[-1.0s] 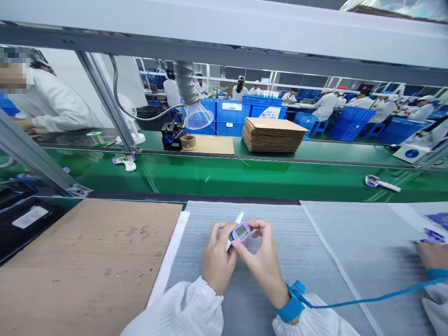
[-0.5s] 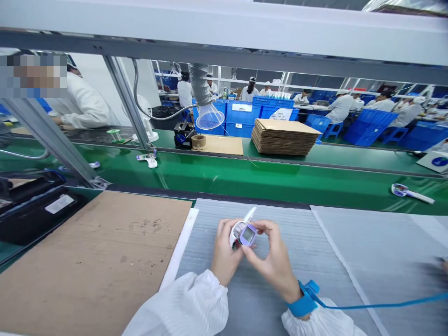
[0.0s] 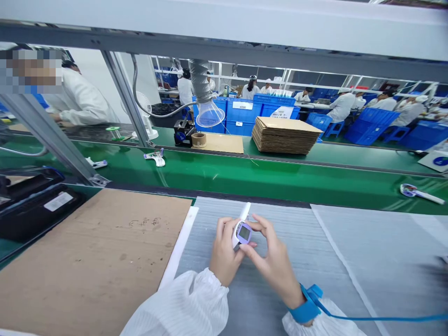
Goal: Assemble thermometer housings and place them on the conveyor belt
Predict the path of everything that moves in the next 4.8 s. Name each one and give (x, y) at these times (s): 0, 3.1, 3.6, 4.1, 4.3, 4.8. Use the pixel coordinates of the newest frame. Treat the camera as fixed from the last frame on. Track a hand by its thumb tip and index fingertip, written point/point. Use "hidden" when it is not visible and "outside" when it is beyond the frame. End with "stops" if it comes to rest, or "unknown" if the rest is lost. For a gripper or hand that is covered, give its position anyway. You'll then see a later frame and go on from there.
white and purple thermometer housing: (156, 158) hidden hidden (263, 241) (255, 245) (252, 232)

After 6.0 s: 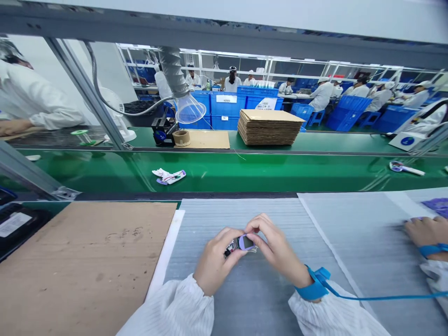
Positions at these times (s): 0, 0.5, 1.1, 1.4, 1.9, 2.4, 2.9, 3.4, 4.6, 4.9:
white and purple thermometer housing: (240, 245) (231, 238) (232, 234) (232, 234) (230, 235) (232, 235) (267, 240) (336, 223) (342, 231) (342, 231)
white and purple thermometer housing: (169, 176) (169, 176) (169, 176) (169, 176) (169, 176) (169, 176) (169, 176) (235, 176) (222, 265) (233, 246)
left hand: (245, 249)/(249, 240) (239, 238)/(236, 229) (241, 240)/(229, 220) (242, 244)/(234, 225) (240, 241)/(232, 224) (239, 242)/(236, 228) (266, 244)/(266, 229) (232, 179)/(230, 175) (235, 245)/(233, 239) (237, 238)/(236, 231)
right hand: (250, 233)/(247, 237) (247, 238)/(245, 242) (240, 242)/(251, 225) (238, 246)/(246, 227) (235, 247)/(241, 228) (233, 246)/(238, 226) (277, 238)/(266, 230) (340, 227)/(340, 218) (244, 244)/(236, 249) (244, 239)/(238, 231)

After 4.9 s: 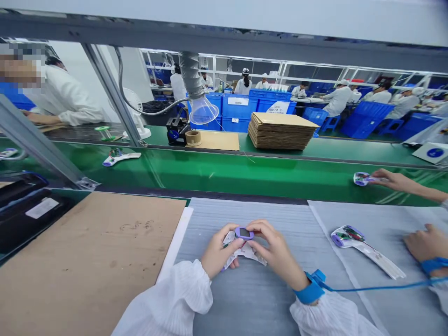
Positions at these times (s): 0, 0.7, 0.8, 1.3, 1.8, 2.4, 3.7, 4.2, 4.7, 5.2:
white and purple thermometer housing: (242, 245) (242, 244) (241, 244) (250, 245) (247, 245) (243, 236) (239, 235) (237, 241) (285, 233) (317, 228)
white and purple thermometer housing: (119, 158) (119, 158) (119, 158) (119, 158) (119, 158) (119, 158) (119, 158) (119, 158) (119, 158) (215, 162)
left hand: (245, 239)/(243, 232) (244, 242)/(244, 233) (244, 242)/(244, 233) (247, 248)/(251, 237) (247, 247)/(249, 236) (240, 239)/(242, 229) (249, 243)/(243, 228) (244, 244)/(245, 237) (207, 176)/(203, 169) (214, 169)/(210, 165)
right hand: (251, 240)/(246, 232) (249, 240)/(244, 233) (249, 241)/(245, 235) (256, 235)/(256, 238) (256, 236)/(253, 240) (244, 238)/(255, 227) (240, 247)/(250, 235) (250, 244)/(255, 225) unknown

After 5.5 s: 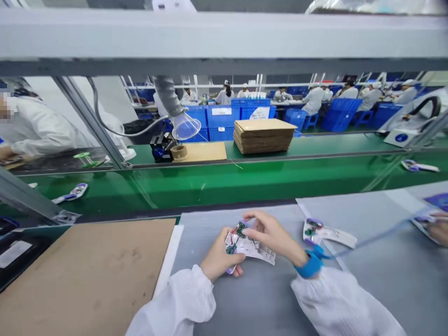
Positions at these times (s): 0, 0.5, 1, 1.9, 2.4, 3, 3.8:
white and purple thermometer housing: (243, 248) (229, 273) (229, 263) (235, 266) (227, 261) (225, 254) (225, 254)
left hand: (248, 257)/(239, 239) (239, 255)/(237, 250) (238, 256)/(238, 249) (242, 262)/(244, 251) (240, 257)/(238, 253) (229, 253)/(230, 240) (238, 258)/(235, 241)
right hand: (245, 232)/(243, 221) (241, 254)/(238, 247) (242, 256)/(233, 246) (244, 247)/(243, 249) (243, 253)/(238, 254) (229, 253)/(239, 243) (231, 265)/(238, 248)

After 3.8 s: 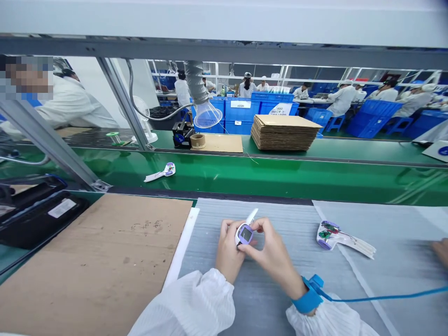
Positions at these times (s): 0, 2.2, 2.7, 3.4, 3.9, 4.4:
white and purple thermometer housing: (244, 231) (340, 227) (355, 237) stops
white and purple thermometer housing: (164, 172) (212, 170) (260, 251) (251, 242) (248, 238) (254, 236)
left hand: (251, 240)/(249, 225) (210, 181)/(209, 174) (247, 235)/(242, 215) (250, 236)/(249, 229) (250, 237)/(249, 229) (256, 242)/(255, 232)
right hand: (244, 245)/(252, 231) (330, 221)/(331, 216) (253, 226)/(252, 229) (253, 236)/(250, 230) (254, 237)/(247, 228) (259, 231)/(259, 232)

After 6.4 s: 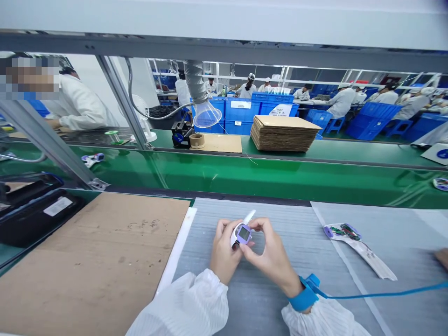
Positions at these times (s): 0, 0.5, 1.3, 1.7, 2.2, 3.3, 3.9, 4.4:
white and purple thermometer housing: (242, 232) (242, 233) (246, 244) (240, 238) (240, 235) (339, 212) hidden hidden
white and purple thermometer housing: (92, 160) (92, 160) (92, 160) (92, 160) (92, 160) (92, 160) (92, 160) (138, 161)
left hand: (247, 239)/(245, 223) (248, 240)/(247, 227) (252, 247)/(251, 247) (240, 224)/(238, 234) (236, 219)/(237, 233) (238, 221)/(238, 218) (232, 234)/(234, 232) (152, 170)/(146, 168)
right hand: (246, 243)/(250, 228) (242, 243)/(249, 228) (249, 248)/(248, 241) (259, 247)/(254, 228) (254, 242)/(250, 228) (358, 222)/(360, 213) (243, 235)/(238, 233) unknown

